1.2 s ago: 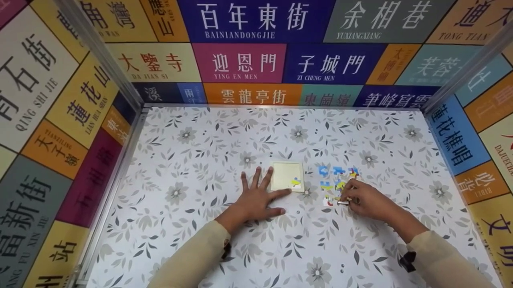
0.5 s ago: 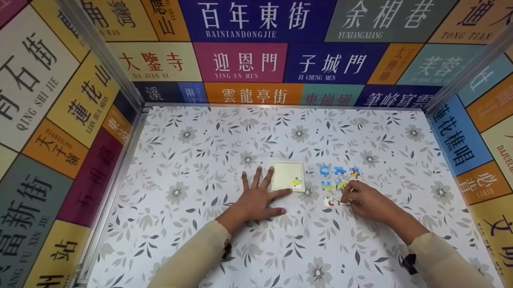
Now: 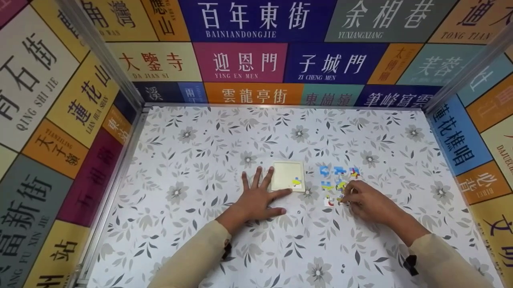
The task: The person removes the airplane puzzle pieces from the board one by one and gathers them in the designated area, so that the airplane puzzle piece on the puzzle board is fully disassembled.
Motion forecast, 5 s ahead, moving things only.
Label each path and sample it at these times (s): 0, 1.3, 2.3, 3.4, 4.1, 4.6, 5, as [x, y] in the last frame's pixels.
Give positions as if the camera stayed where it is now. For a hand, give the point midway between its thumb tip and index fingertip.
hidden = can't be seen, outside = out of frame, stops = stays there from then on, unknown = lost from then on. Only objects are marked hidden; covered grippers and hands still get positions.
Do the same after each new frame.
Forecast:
yellow, white and blue corner puzzle piece: [297, 184] [297, 184] [297, 184] [297, 183] [298, 182] [311, 185] [325, 189]
right hand: [351, 199] [314, 186] [299, 180] [299, 180] [300, 179] [314, 183] [328, 187]

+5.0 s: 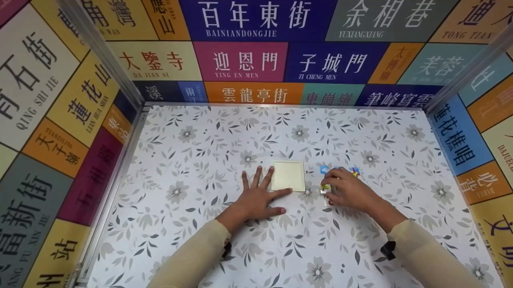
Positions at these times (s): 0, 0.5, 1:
yellow, white and blue corner puzzle piece: [325, 189] [343, 194] [358, 199]
right hand: [328, 186] [346, 193] [361, 198]

